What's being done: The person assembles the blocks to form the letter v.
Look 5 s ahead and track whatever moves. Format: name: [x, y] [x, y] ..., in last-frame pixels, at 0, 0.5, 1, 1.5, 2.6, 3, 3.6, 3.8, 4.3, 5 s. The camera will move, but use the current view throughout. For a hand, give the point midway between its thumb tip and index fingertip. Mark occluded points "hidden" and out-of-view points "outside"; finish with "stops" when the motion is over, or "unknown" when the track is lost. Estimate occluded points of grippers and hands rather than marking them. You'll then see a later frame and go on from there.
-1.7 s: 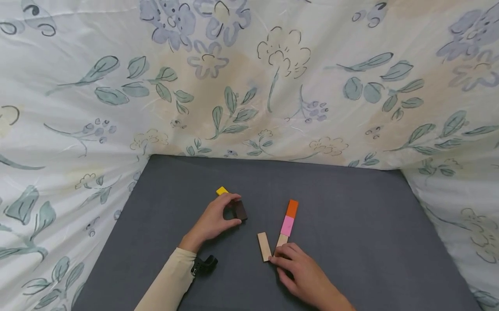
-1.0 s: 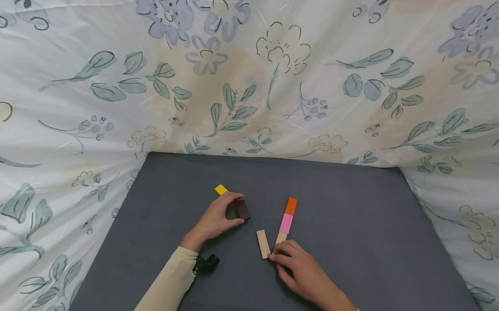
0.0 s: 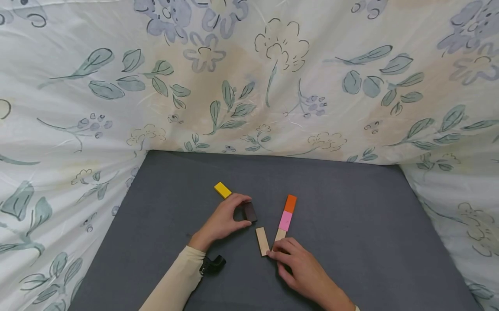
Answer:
left hand: [252, 212] [257, 214] [259, 216] [260, 218] [258, 217] [257, 216] [248, 209] [241, 207] [232, 197] [224, 190]

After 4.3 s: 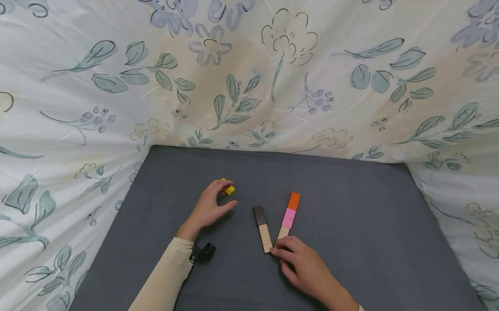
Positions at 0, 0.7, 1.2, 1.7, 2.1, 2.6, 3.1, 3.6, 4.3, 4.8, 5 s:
yellow block: [228, 187] [228, 187] [228, 187] [228, 187] [226, 186] [226, 186] [226, 186] [230, 186] [236, 187] [242, 188] [243, 189]
left hand: [235, 194] [228, 186] [225, 185] [226, 186] [227, 187] [227, 187] [227, 187] [231, 187] [237, 188] [243, 189] [244, 190]

